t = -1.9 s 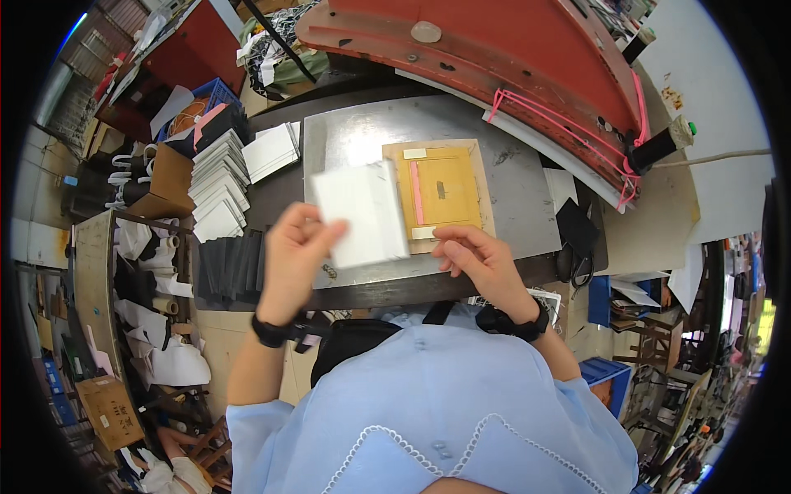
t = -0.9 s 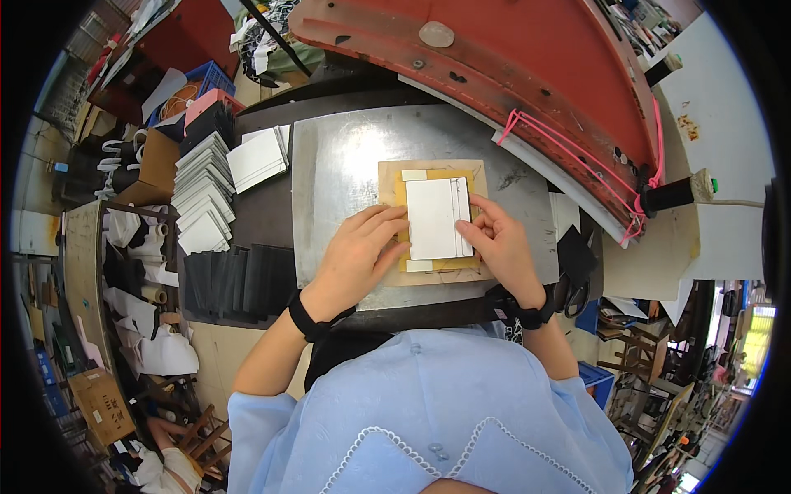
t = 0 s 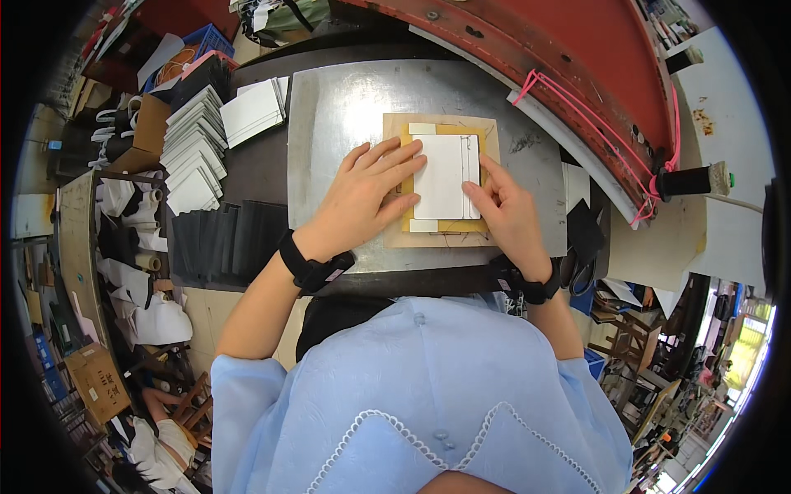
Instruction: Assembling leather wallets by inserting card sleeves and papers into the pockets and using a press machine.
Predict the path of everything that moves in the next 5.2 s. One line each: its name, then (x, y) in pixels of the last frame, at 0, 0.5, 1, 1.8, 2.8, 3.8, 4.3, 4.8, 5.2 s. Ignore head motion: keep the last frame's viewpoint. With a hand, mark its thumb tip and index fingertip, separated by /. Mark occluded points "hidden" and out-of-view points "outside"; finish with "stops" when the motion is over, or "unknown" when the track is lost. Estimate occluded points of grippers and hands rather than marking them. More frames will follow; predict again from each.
black card holder with white backing: (446, 177) (445, 176) (444, 178) (439, 176) (434, 180) (432, 172) stops
red press swing head with handles: (554, 37) (554, 37) (554, 37) (554, 37) (554, 37) (554, 37) (554, 37) (562, 47) (514, 73)
left hand: (414, 203)/(420, 159) (417, 210)/(430, 173) (419, 211)/(431, 176) (419, 202)/(430, 181) (424, 205)/(436, 172) (423, 202)/(441, 168) (423, 198)/(443, 158) (413, 328)/(423, 301) (529, 390)/(584, 290)
right hand: (468, 188)/(479, 158) (468, 188)/(479, 157) (473, 193)/(479, 171) (473, 191)/(479, 168) (470, 193)/(475, 170) (459, 230)/(454, 197) (688, 175)/(703, 177) (665, 184)/(681, 173) (710, 245)/(724, 223)

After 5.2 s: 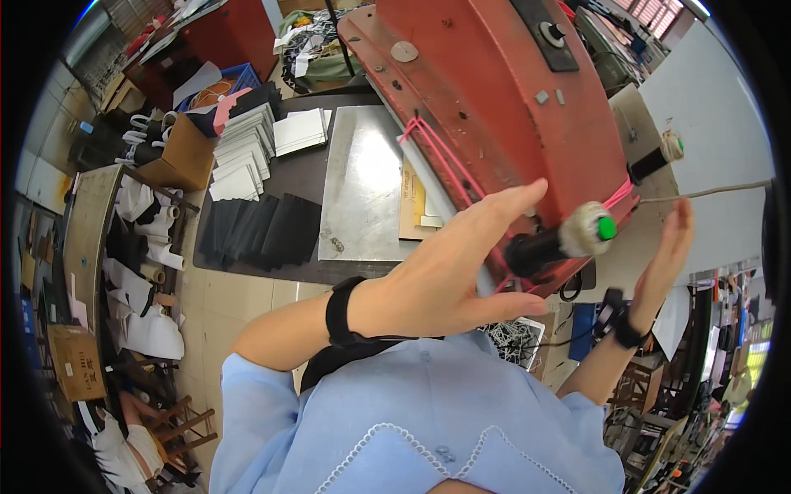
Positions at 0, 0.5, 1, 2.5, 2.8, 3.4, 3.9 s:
black card holder with white backing: (433, 207) (433, 207) (433, 207) (433, 207) (442, 202) (443, 200) (464, 167)
red press swing head with handles: (501, 111) (464, 130) (454, 138) (543, 93) stops
left hand: (527, 312)/(541, 192) (306, 211)/(356, 208) (302, 232)/(343, 226) (427, 216)/(424, 190) (428, 218)/(423, 191) (425, 217)/(424, 191) (417, 196)/(414, 169)
right hand: (673, 214)/(686, 199) (667, 182)/(647, 155) (647, 202)/(629, 195) (494, 212)/(499, 205) (463, 201)/(471, 204) (456, 228)/(458, 199) (499, 177)/(499, 164)

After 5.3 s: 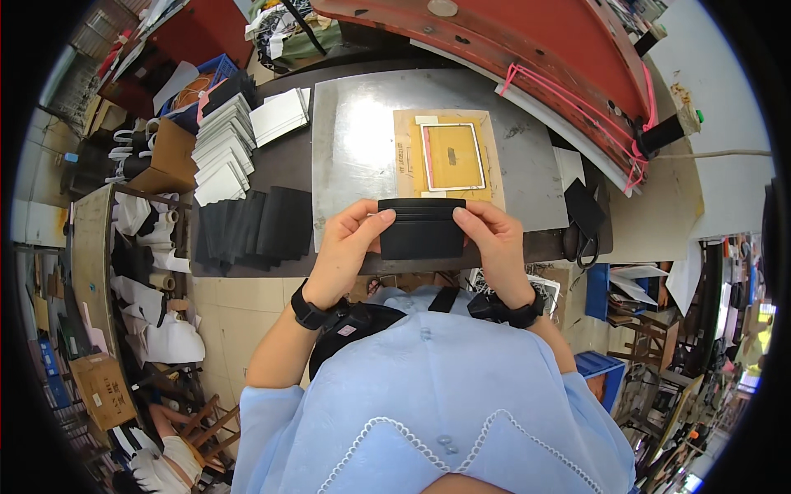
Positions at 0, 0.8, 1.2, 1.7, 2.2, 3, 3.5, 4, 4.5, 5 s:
black card holder with white backing: (423, 228) (420, 240) (416, 239) (302, 215) (383, 222) (389, 277) (397, 287) (397, 290) (382, 274) (363, 263)
black leather card holder: (583, 206) (583, 206) (583, 206) (579, 208) (496, 222) (432, 235) (430, 239) (429, 240) (409, 214) (391, 203)
left hand: (388, 215)/(397, 216) (389, 240)/(397, 245) (387, 242)/(385, 229) (274, 234)/(275, 230) (345, 224)/(352, 214) (379, 254)/(390, 243) (396, 228)/(391, 254) (392, 234)/(391, 255) (372, 223)/(373, 229) (349, 205)/(352, 219)
right hand: (458, 214)/(454, 211) (455, 246)/(453, 246) (452, 246)/(450, 248) (587, 224)/(604, 227) (530, 226)/(530, 218) (463, 230)/(461, 234) (461, 237)/(460, 240) (464, 239)/(460, 236) (444, 197)/(436, 182) (430, 186)/(417, 178)

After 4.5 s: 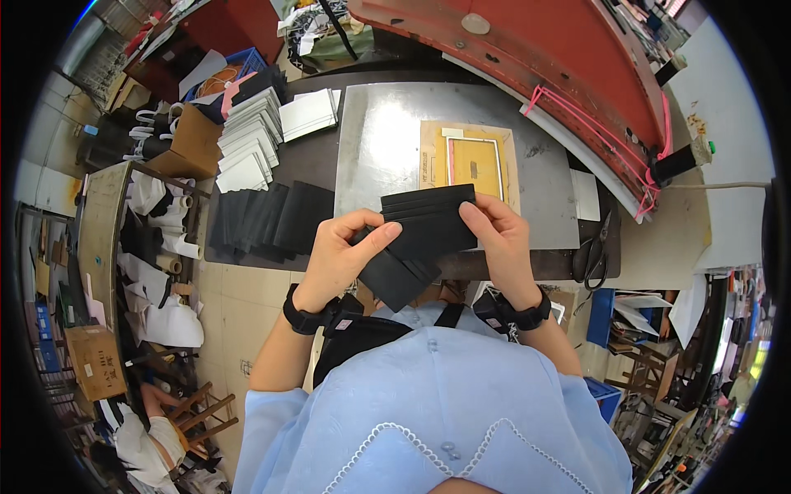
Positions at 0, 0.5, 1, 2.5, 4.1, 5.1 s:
black card holder with white backing: (397, 277) (380, 264) (385, 260) (306, 209) (294, 222) (294, 222)
black leather card holder: (429, 221) (414, 210) (413, 208) (302, 205) (299, 222) (299, 222)
white-backed card holder with loose thread: (308, 114) (308, 114) (308, 114) (308, 114) (307, 114) (341, 147)
left hand: (392, 227)/(392, 233) (372, 206)/(373, 221) (377, 203)/(381, 213) (326, 226)/(313, 194) (315, 135)/(307, 112) (368, 186)/(318, 96)
right hand: (464, 208)/(457, 193) (453, 195)/(440, 187) (450, 191)/(441, 186) (518, 226)/(511, 209) (574, 241)/(566, 230) (507, 239)/(496, 222)

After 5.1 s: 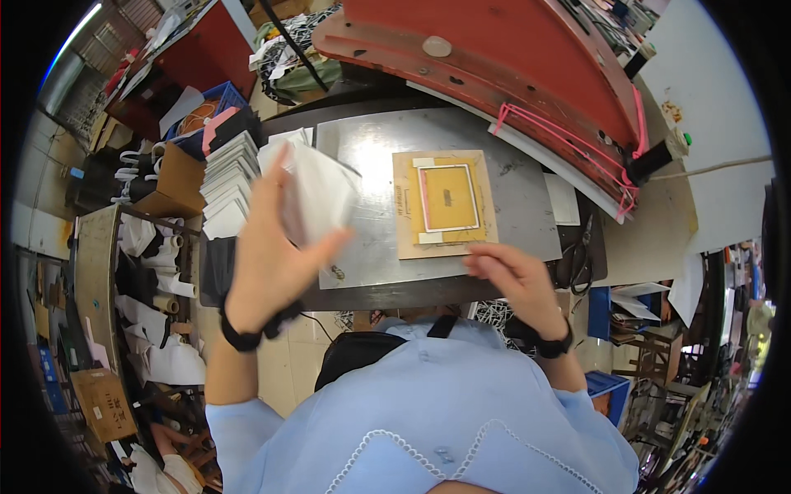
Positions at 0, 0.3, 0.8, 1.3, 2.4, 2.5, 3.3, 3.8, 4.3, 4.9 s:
white-backed card holder with loose thread: (314, 195) (430, 259) (332, 210) (361, 229) (441, 199) stops
left hand: (343, 231)/(285, 148) (433, 276)/(402, 213) (308, 215)/(312, 210) (331, 231)/(336, 226) (404, 210)/(401, 203) (405, 208)/(402, 201) (422, 224)/(424, 192) (425, 225)/(427, 189) (433, 225)/(431, 202) (435, 226)/(441, 190)
right hand: (486, 263)/(473, 248) (452, 262)/(440, 258) (440, 221)/(450, 221) (593, 270)/(593, 271) (465, 208)/(458, 210) (467, 204)/(461, 207) (467, 210)/(470, 195) (467, 210)/(473, 193) (465, 213)/(471, 192) (465, 210)/(454, 180)

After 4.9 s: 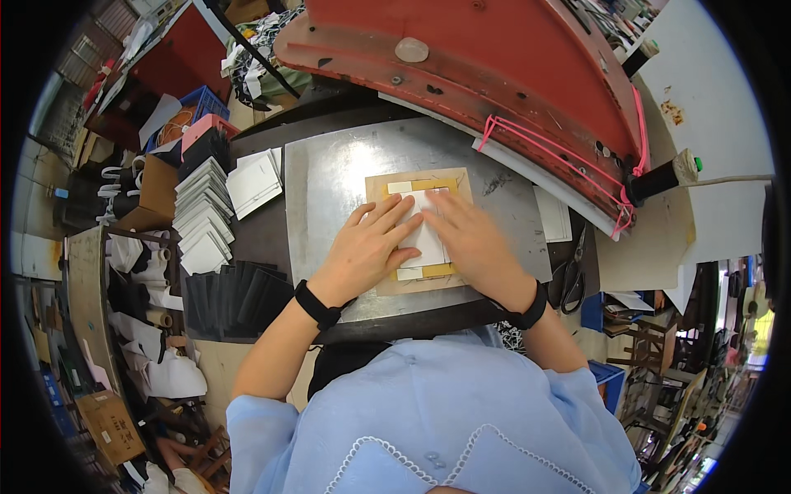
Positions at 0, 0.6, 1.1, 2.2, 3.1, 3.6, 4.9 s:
red press swing head with handles: (510, 82) (510, 82) (510, 82) (454, 82) (393, 130) (395, 131) (470, 52)
left hand: (415, 254)/(420, 216) (414, 249)/(414, 223) (413, 250)/(413, 220) (506, 403)/(533, 345) (292, 371)/(280, 287) (273, 389)/(313, 312) (397, 289)/(396, 267)
right hand: (447, 237)/(434, 205) (443, 258)/(428, 230) (655, 212)/(687, 207) (652, 260)/(669, 226) (673, 204)/(652, 183) (662, 207)/(643, 198) (651, 180)/(662, 162)

